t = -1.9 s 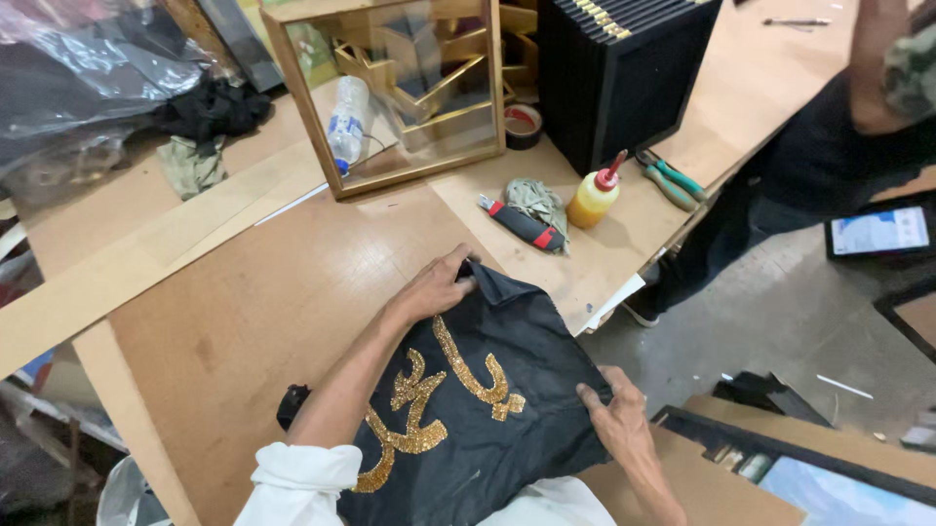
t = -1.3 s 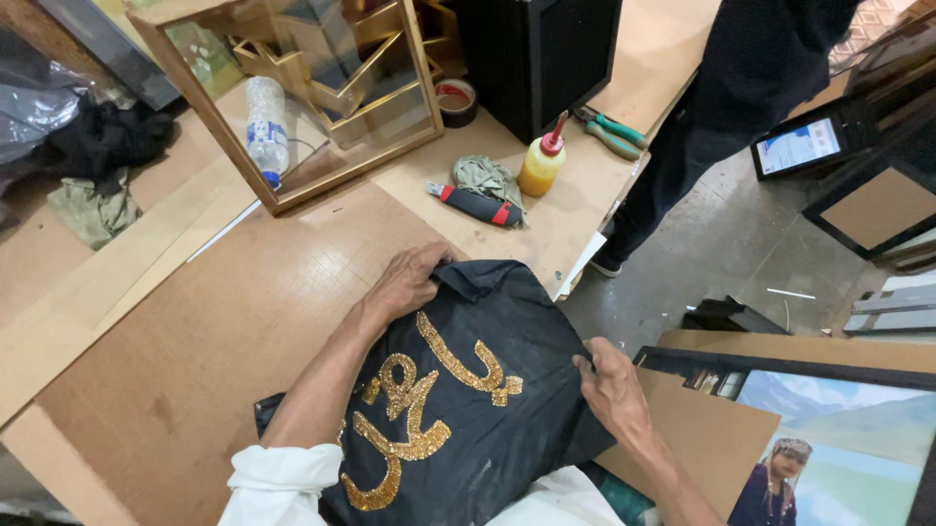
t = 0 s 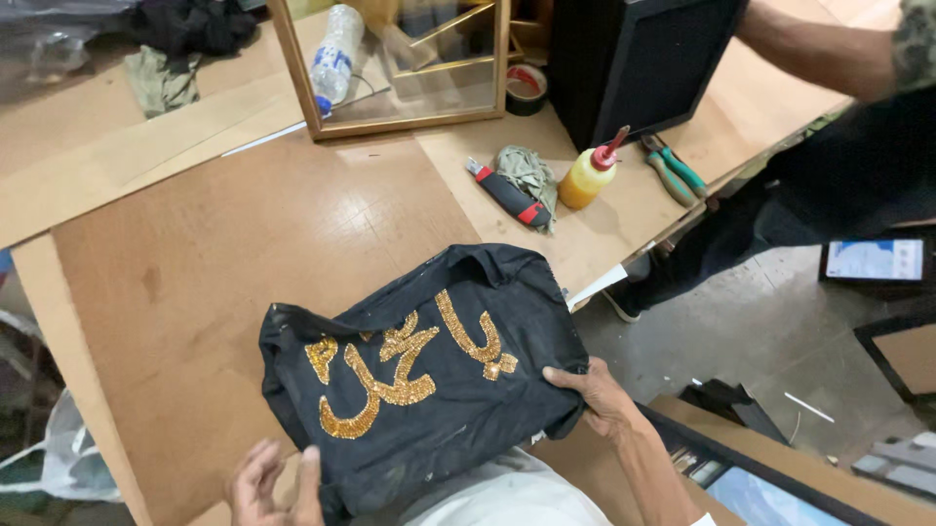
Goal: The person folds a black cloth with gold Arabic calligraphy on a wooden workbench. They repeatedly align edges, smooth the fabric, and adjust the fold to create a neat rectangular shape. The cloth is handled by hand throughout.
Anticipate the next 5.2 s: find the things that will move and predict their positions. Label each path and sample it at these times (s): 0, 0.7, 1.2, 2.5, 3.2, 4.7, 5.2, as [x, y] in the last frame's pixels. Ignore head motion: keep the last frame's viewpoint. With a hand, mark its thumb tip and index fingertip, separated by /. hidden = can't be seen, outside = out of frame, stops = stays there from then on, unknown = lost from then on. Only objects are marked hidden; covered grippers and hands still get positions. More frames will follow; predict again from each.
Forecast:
black cloth with gold Arabic calligraphy: [421, 377] [428, 385] [431, 385] [423, 379] [424, 372] [430, 357] [427, 359]
left hand: [313, 449]/[269, 448] [364, 496]/[361, 494] [363, 503]/[360, 523] [355, 497]/[323, 499] [348, 495]/[333, 482] [331, 485]/[317, 478] [318, 493]/[323, 501]
right hand: [549, 370]/[544, 361] [539, 388]/[535, 374] [544, 387]/[542, 370] [532, 376]/[530, 356] [536, 369]/[527, 347] [524, 364]/[519, 339] [524, 362]/[521, 340]

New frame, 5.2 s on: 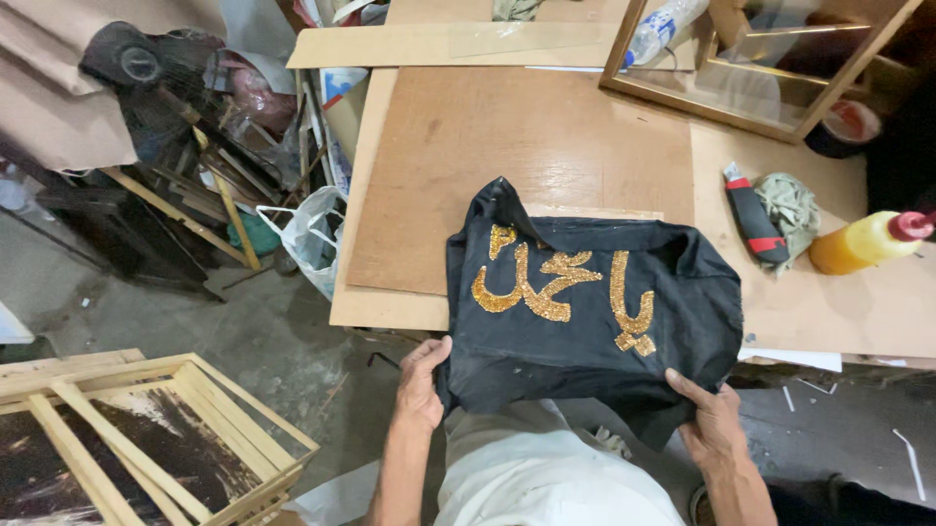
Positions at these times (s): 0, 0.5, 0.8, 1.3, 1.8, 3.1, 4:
black cloth with gold Arabic calligraphy: [588, 307] [586, 311] [591, 306] [584, 310] [573, 318] [561, 332] [563, 314]
left hand: [448, 338]/[447, 346] [426, 327]/[442, 340] [456, 337]/[458, 346] [398, 337]/[387, 341] [468, 354]/[458, 338] [454, 352]/[460, 343] [457, 364]/[421, 326]
right hand: [672, 376]/[679, 357] [672, 375]/[681, 358] [671, 375]/[683, 359] [677, 371]/[687, 360] [679, 377]/[683, 364] [670, 373]/[658, 364] [681, 281]/[680, 238]

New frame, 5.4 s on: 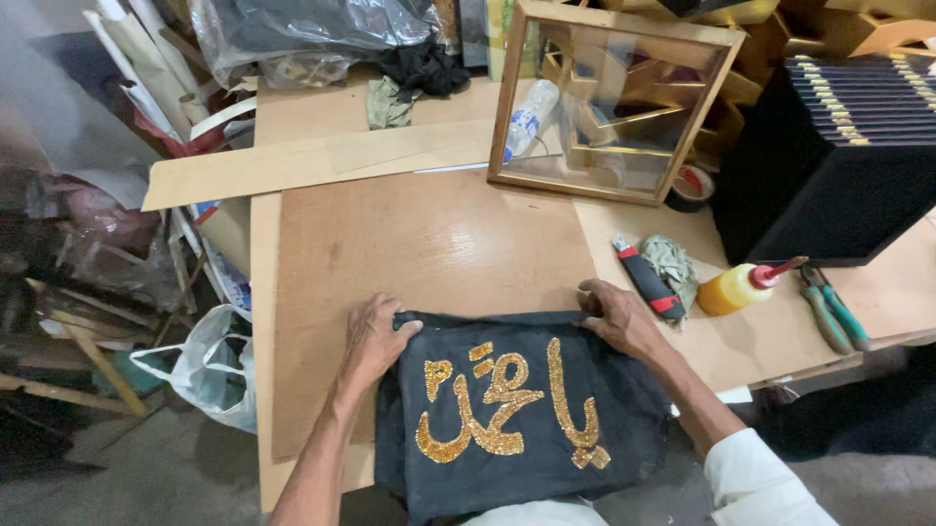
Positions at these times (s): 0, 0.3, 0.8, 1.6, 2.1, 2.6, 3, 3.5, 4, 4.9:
left hand: [422, 323]/[404, 308] [420, 320]/[398, 307] [409, 365]/[401, 347] [429, 363]/[412, 295] [425, 333]/[409, 313] [419, 324]/[411, 325] [414, 327]/[411, 333] [414, 325]/[408, 336] [408, 317]/[414, 331] [414, 319]/[417, 325]
right hand: [580, 321]/[581, 290] [579, 315]/[582, 304] [584, 312]/[581, 304] [578, 312]/[586, 304] [584, 309]/[593, 301] [595, 301]/[604, 300] [587, 323]/[589, 312] [598, 318]/[596, 312] [595, 312]/[597, 307] [592, 302]/[591, 307]

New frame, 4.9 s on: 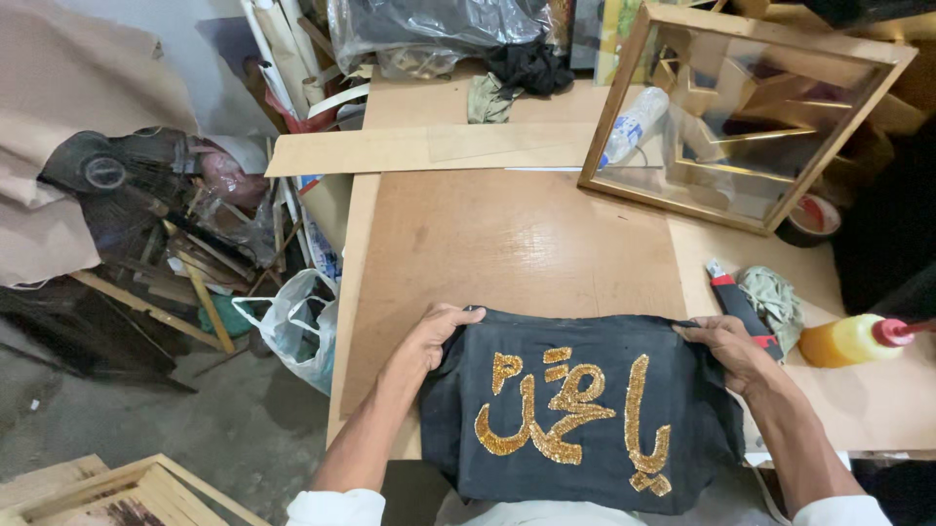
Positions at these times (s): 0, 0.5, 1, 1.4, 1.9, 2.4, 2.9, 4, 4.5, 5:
black cloth with gold Arabic calligraphy: [578, 409] [576, 407] [571, 409] [566, 411] [549, 407] [518, 441] [503, 444] [545, 380] [543, 373] [556, 377]
left hand: [487, 311]/[489, 318] [474, 321]/[480, 317] [476, 325]/[474, 311] [476, 321]/[465, 309] [456, 310]/[451, 300] [435, 321]/[435, 316] [422, 329]/[425, 327] [516, 291]/[479, 232] [473, 281]/[470, 262] [480, 292]/[480, 243]
right hand: [674, 326]/[673, 332] [679, 323]/[675, 326] [674, 315]/[676, 320] [718, 332]/[759, 318] [677, 422]/[701, 375] [679, 456]/[649, 433] [639, 458]/[622, 451] [548, 259]/[538, 262] [623, 270]/[611, 277] [606, 253]/[579, 299]

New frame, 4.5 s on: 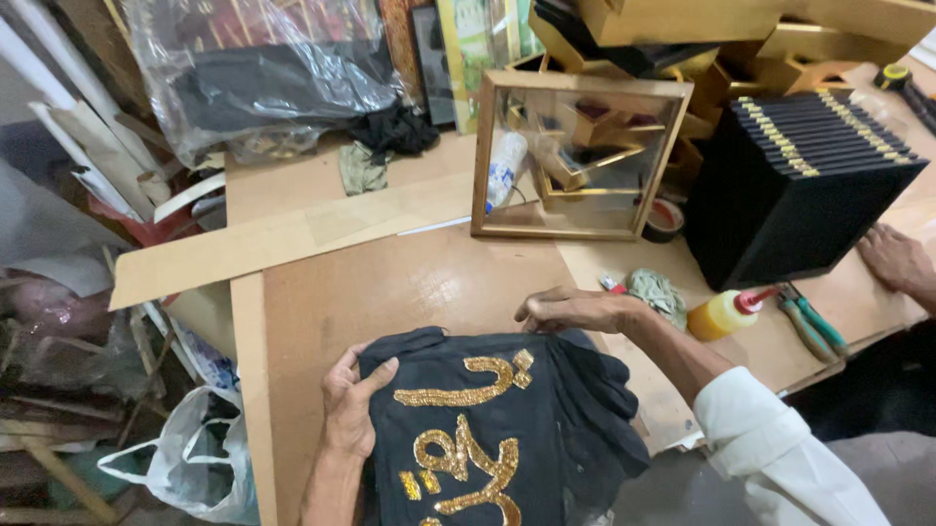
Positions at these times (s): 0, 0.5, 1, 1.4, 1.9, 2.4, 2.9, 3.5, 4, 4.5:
black cloth with gold Arabic calligraphy: [490, 435] [503, 437] [498, 451] [509, 451] [511, 445] [508, 444] [512, 444] [514, 441] stops
left hand: [395, 366]/[386, 345] [407, 381]/[392, 326] [463, 341]/[389, 278] [527, 348]/[521, 350] [516, 342]/[511, 321] [520, 351]/[499, 321] [519, 339]/[508, 330] [517, 331]/[510, 333] [520, 334]/[500, 327] [513, 333]/[500, 332]
right hand: [533, 312]/[523, 316] [514, 299]/[502, 347] [529, 336]/[516, 321] [533, 309]/[515, 317] [536, 281]/[512, 300] [538, 333]/[527, 327] [541, 347]/[527, 322] [540, 329]/[536, 325] [530, 331]/[531, 338] [519, 326]/[524, 336]

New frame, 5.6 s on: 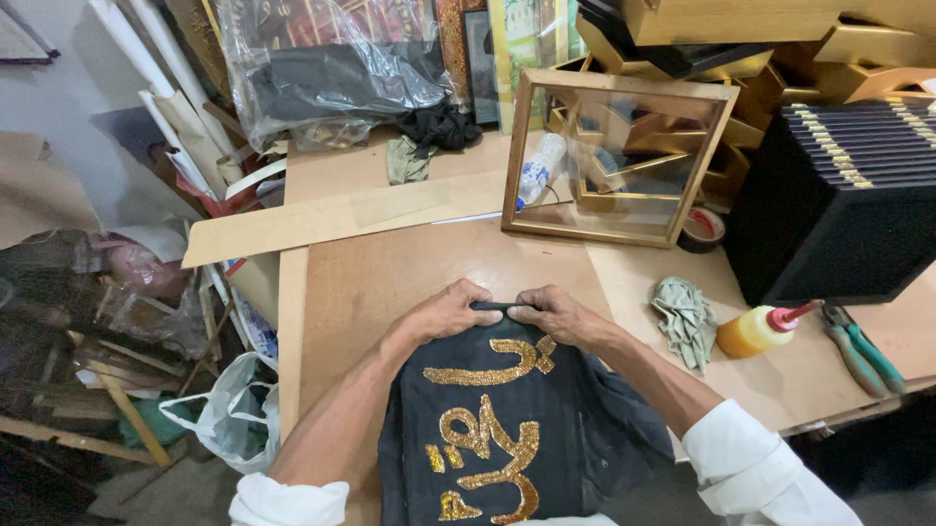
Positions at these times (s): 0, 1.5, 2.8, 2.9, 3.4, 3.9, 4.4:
black cloth with gold Arabic calligraphy: [512, 427] [507, 428] [501, 422] [501, 421] [490, 423] stops
left hand: [501, 318]/[486, 324] [476, 318]/[474, 324] [446, 319]/[442, 321] [446, 318]/[444, 321] [435, 306]/[438, 310] [435, 324]/[435, 324] [415, 295]/[429, 311]
right hand: [508, 311]/[524, 328] [503, 318]/[517, 335] [502, 321]/[512, 338] [501, 319]/[513, 329] [458, 325]/[459, 325] stops

